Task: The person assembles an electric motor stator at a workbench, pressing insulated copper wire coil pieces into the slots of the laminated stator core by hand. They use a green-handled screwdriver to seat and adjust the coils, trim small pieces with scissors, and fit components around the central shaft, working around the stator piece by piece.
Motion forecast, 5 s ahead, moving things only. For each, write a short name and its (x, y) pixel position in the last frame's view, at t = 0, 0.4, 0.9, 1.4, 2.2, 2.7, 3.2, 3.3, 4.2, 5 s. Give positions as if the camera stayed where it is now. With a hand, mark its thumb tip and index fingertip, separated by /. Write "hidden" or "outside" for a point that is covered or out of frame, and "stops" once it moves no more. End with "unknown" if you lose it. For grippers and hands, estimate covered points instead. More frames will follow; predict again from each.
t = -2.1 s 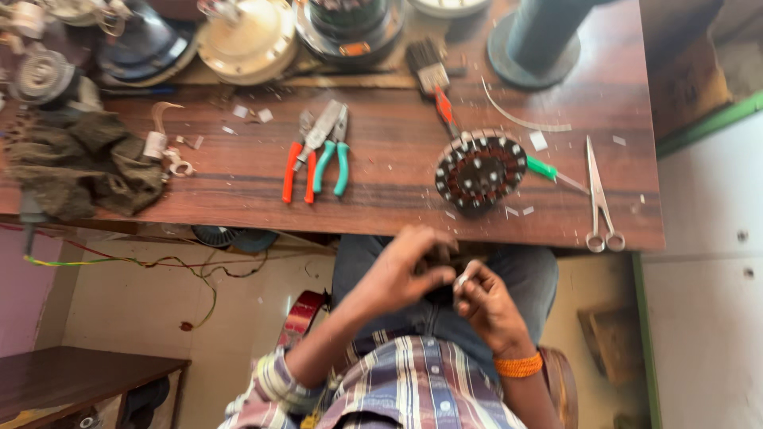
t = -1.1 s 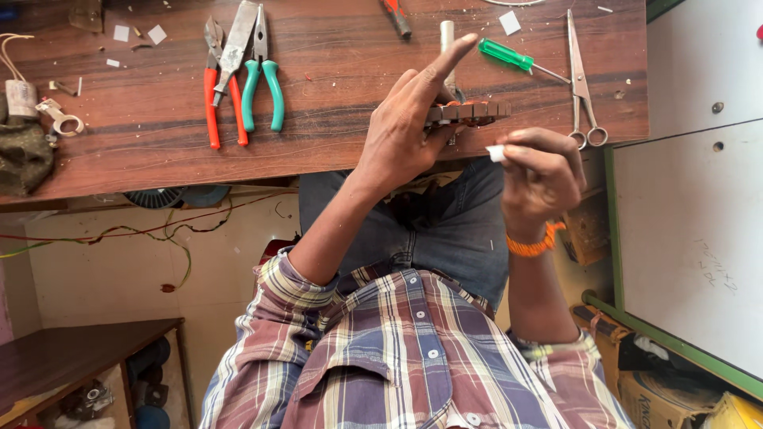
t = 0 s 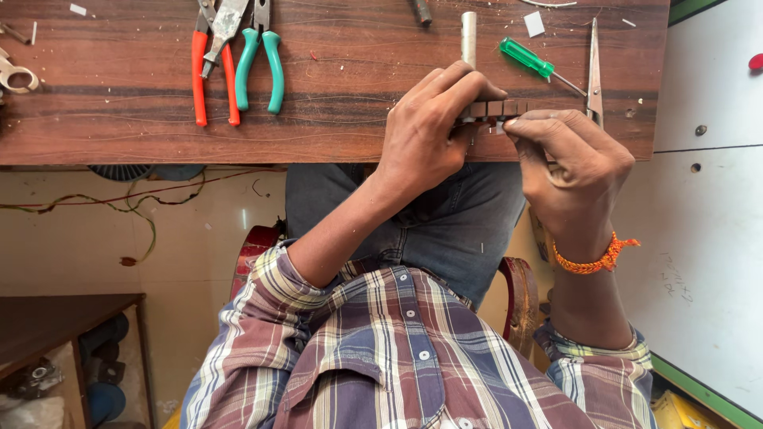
round motor stator with copper coils and shaft: (479, 111) (485, 101) (492, 103) (491, 102) (487, 106) (484, 100) (479, 98) (477, 115) (470, 158) (467, 167)
small folded white insulation paper: (505, 124) (498, 111) (512, 112) (511, 112) (510, 116) (501, 109) (490, 110) (492, 129) hidden hidden
left hand: (473, 121)/(493, 94) (487, 116)/(496, 85) (490, 117)/(506, 85) (491, 116)/(500, 87) (484, 125)/(482, 95) (486, 120)/(480, 90) (481, 121)/(472, 85) (479, 133)/(478, 95) (472, 179)/(463, 139) (460, 196)/(463, 166)
right hand: (515, 128)/(515, 128) (507, 116)/(513, 109) (523, 115)/(523, 114) (523, 116)/(523, 111) (518, 116)/(528, 111) (506, 113)/(514, 110) (495, 117)/(510, 102) (489, 132)/(522, 104) (477, 174)/(491, 130) (472, 198)/(489, 154)

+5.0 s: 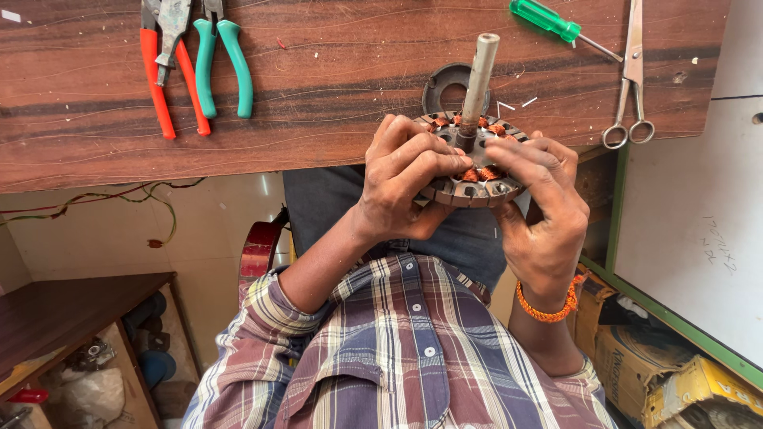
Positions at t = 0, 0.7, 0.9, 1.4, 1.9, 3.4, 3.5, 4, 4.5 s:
round motor stator with copper coils and shaft: (470, 161) (475, 131) (471, 132) (475, 102) (472, 106) (491, 151) (491, 152) (490, 146) (478, 143)
green-handled screwdriver: hidden hidden hidden (562, 27) (673, 146) (588, 211) (575, 213) (547, 194) (664, 167)
left hand: (462, 193)/(463, 163) (470, 154)/(481, 108) (477, 153)/(487, 124) (464, 124)/(480, 55) (477, 127)/(479, 83) (480, 188)/(505, 153) (482, 188)/(505, 153) (497, 174)/(515, 142) (477, 164)/(487, 125)
right hand: (476, 195)/(495, 147) (488, 146)/(527, 86) (488, 142)/(532, 86) (557, 14)/outside (674, 141)/(733, 101) (578, 213)/(653, 195) (561, 214)/(625, 198) (531, 180)/(580, 159) (684, 173)/(721, 134)

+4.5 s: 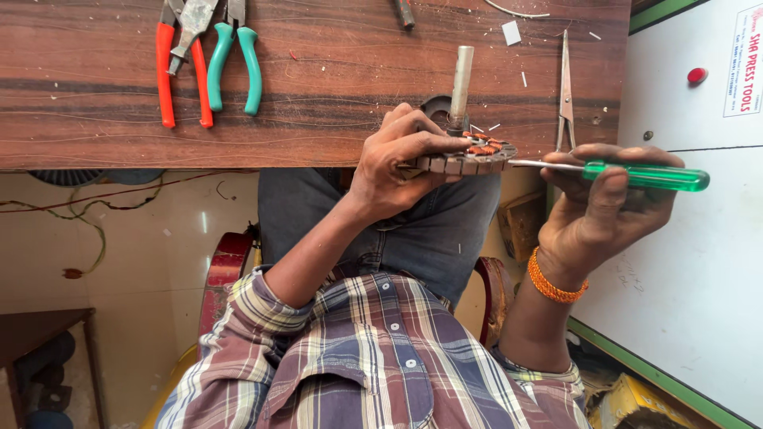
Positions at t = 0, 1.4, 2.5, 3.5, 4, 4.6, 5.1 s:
round motor stator with copper coils and shaft: (459, 154) (461, 128) (453, 121) (449, 107) (450, 124) (470, 86) (458, 75)
green-handled screwdriver: (600, 172) (590, 155) (609, 145) (516, 63) stops
left hand: (457, 174)/(468, 138) (469, 147)/(490, 110) (453, 137)/(480, 105) (459, 124)/(473, 84) (462, 131)/(485, 96) (471, 93)/(487, 33) (439, 29)/outside
right hand: (615, 173)/(633, 151) (597, 153)/(609, 134) (591, 121)/(593, 116) (492, 120)/(482, 110) (482, 116)/(488, 133) (477, 96)/(490, 73) (564, 123)/(559, 98)

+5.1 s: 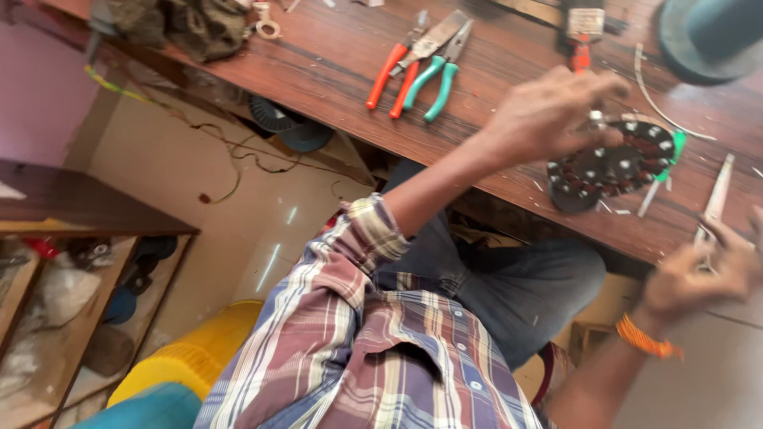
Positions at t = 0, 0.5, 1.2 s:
steel scissors: (713, 212) (713, 212) (702, 251)
small white insulation paper square: (381, 8) (381, 12) (344, 127)
left hand: (615, 115)/(624, 68) (372, 12)/outside (344, 126)/(343, 122)
right hand: (703, 244)/(706, 218) (681, 286)/(687, 273) (664, 288)/(708, 269)

